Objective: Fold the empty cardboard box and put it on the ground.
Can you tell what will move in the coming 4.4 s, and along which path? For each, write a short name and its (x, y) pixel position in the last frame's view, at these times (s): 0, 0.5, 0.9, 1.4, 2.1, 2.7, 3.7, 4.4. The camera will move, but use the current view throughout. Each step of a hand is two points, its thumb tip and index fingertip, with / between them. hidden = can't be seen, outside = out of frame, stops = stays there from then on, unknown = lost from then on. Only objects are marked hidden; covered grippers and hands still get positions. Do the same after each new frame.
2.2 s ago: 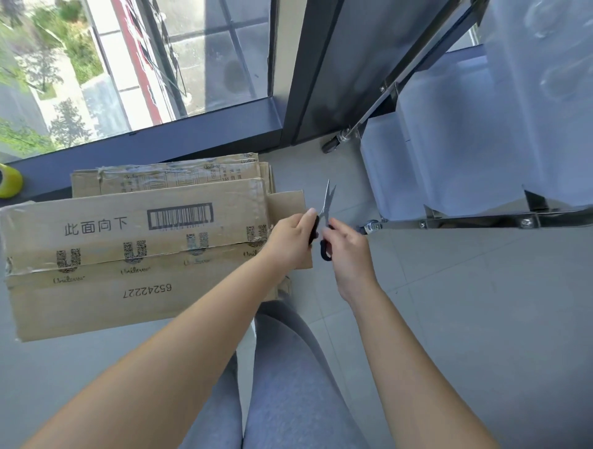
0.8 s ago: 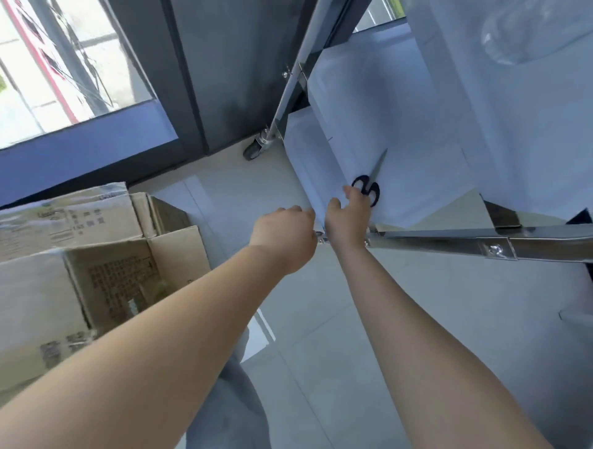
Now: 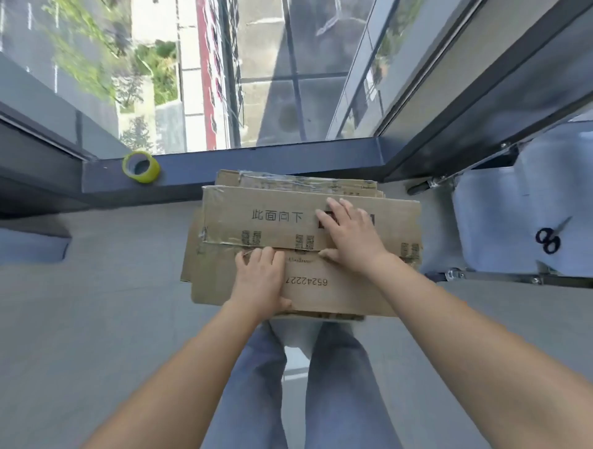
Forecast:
CLEAR-branded cardboard box: (310, 250) (309, 249) (334, 253) (332, 220) (345, 210) (340, 217) (344, 224) (341, 199)
left hand: (294, 297)/(282, 255) (304, 288)/(294, 246) (294, 278)/(276, 263) (265, 281)/(229, 249) (315, 254)/(255, 264) (296, 180)/(281, 125) (291, 156)/(295, 109) (297, 130)/(305, 76)
right hand: (321, 247)/(320, 206) (330, 176)/(340, 177) (408, 141)/(410, 151) (429, 150)/(434, 155) (405, 217)/(423, 165) (392, 237)/(438, 197) (413, 320)/(448, 318) (362, 288)/(427, 308)

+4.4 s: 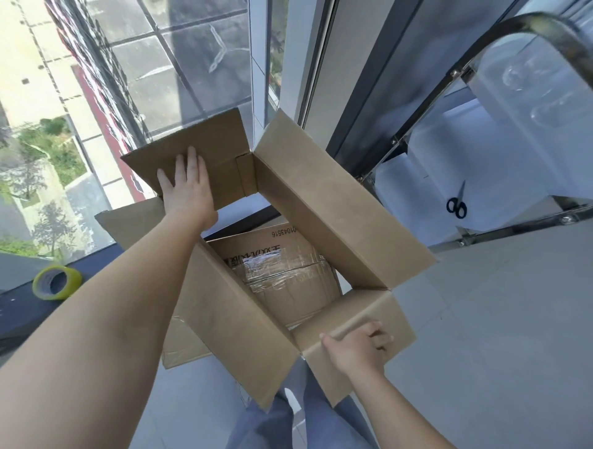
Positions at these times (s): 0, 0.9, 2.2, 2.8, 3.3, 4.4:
CLEAR-branded cardboard box: (273, 255) (262, 253) (294, 281) (264, 332) (176, 368) (91, 409)
left hand: (208, 204)/(195, 155) (226, 295)/(229, 301) (251, 344)/(261, 336) (227, 407)/(220, 413) outside outside
right hand: (325, 329)/(386, 321) (363, 248)/(369, 249) (321, 329)/(324, 291) (323, 353)/(329, 318) outside/(175, 401) outside

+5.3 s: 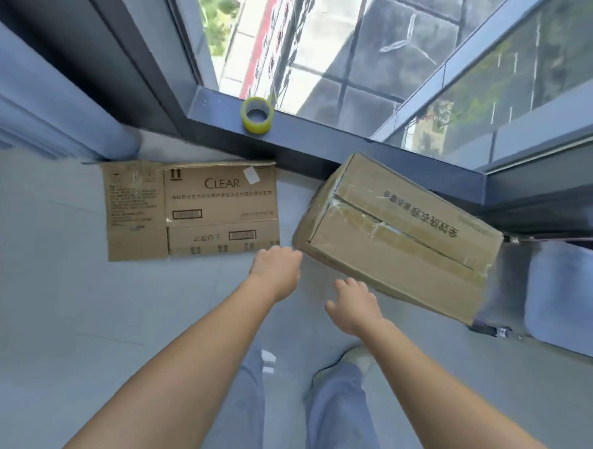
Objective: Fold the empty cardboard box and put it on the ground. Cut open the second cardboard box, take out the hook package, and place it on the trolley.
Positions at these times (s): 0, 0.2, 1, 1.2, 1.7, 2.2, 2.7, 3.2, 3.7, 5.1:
black-handled scissors: outside outside outside outside outside outside (538, 295) (419, 239) (357, 196) (331, 193)
left hand: (296, 259)/(292, 256) (372, 276)/(362, 269) outside outside outside outside (550, 294)/(536, 290) (402, 216)/(414, 218) (379, 202)/(375, 216) (326, 194)/(318, 204)
right hand: (328, 295)/(335, 281) (407, 315)/(409, 301) outside outside outside outside (555, 299)/(548, 295) (446, 253)/(441, 251) (382, 214)/(380, 215) (349, 220)/(355, 198)

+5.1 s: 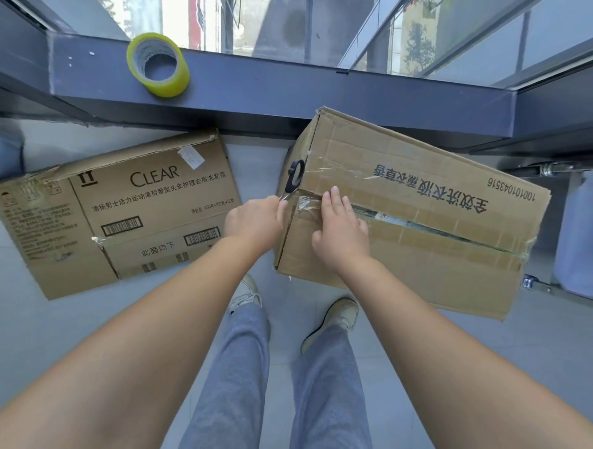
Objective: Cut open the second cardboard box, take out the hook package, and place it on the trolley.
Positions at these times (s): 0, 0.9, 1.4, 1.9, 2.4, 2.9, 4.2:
black-handled scissors: (290, 187) (308, 201) (309, 187) (309, 197) (319, 199) (409, 227) (563, 268)
left hand: (281, 195)/(271, 213) (309, 245)/(301, 229) (307, 245)/(290, 218) (323, 254)/(303, 214) (334, 257)/(317, 215) (404, 269)/(387, 226) (499, 290)/(490, 247)
right hand: (323, 228)/(328, 188) (295, 222)/(291, 237) (342, 202)/(331, 193) (350, 217)/(344, 213) (349, 203)/(337, 192) (424, 225)/(411, 213) (580, 273)/(557, 263)

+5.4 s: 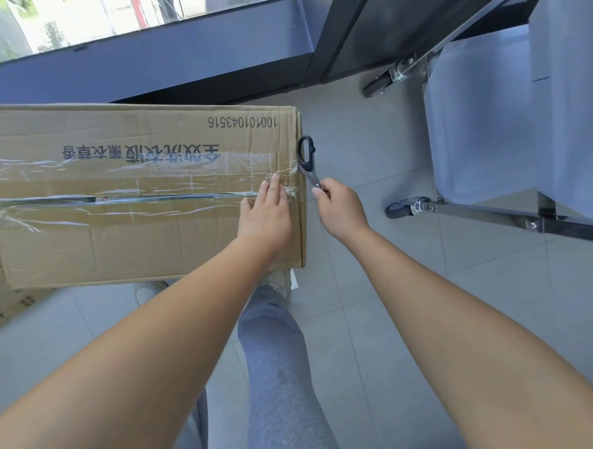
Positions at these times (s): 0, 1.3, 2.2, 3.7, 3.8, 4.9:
black-handled scissors: (311, 172) (307, 221) (270, 160) (399, 184) (338, 204) outside
left hand: (272, 212)/(278, 176) (273, 234)/(270, 191) (245, 165)/(242, 157) (396, 206)/(403, 207) (338, 223)/(340, 216) outside
right hand: (317, 187)/(323, 201) (311, 238)/(317, 253) (264, 183)/(271, 175) (386, 180)/(397, 204) (330, 202)/(335, 221) outside

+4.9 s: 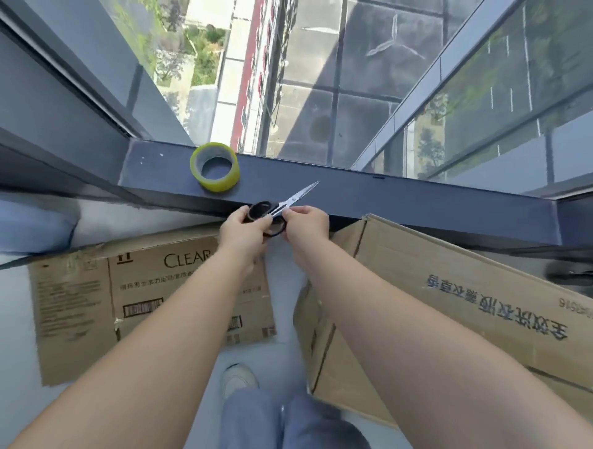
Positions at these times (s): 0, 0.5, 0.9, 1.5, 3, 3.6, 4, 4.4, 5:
black-handled scissors: (280, 209) (291, 197) stops
cardboard box with blue Chinese lettering: (454, 319) (454, 319) (454, 319) (454, 336) (446, 364) (429, 335) (449, 361) (469, 351) (428, 346)
left hand: (270, 216)/(263, 206) (274, 222)/(271, 206) (292, 279)/(301, 281) (443, 369)/(433, 333) outside (418, 409)/(411, 412) (450, 350)/(436, 338) (497, 288)/(496, 236) (441, 258)/(438, 230)
right hand: (282, 211)/(283, 212) (293, 207)/(289, 204) (289, 243)/(279, 244) (478, 376)/(466, 356) outside (463, 427)/(439, 428) (528, 391)/(507, 380) (576, 323)/(588, 280) (504, 276)/(501, 257)

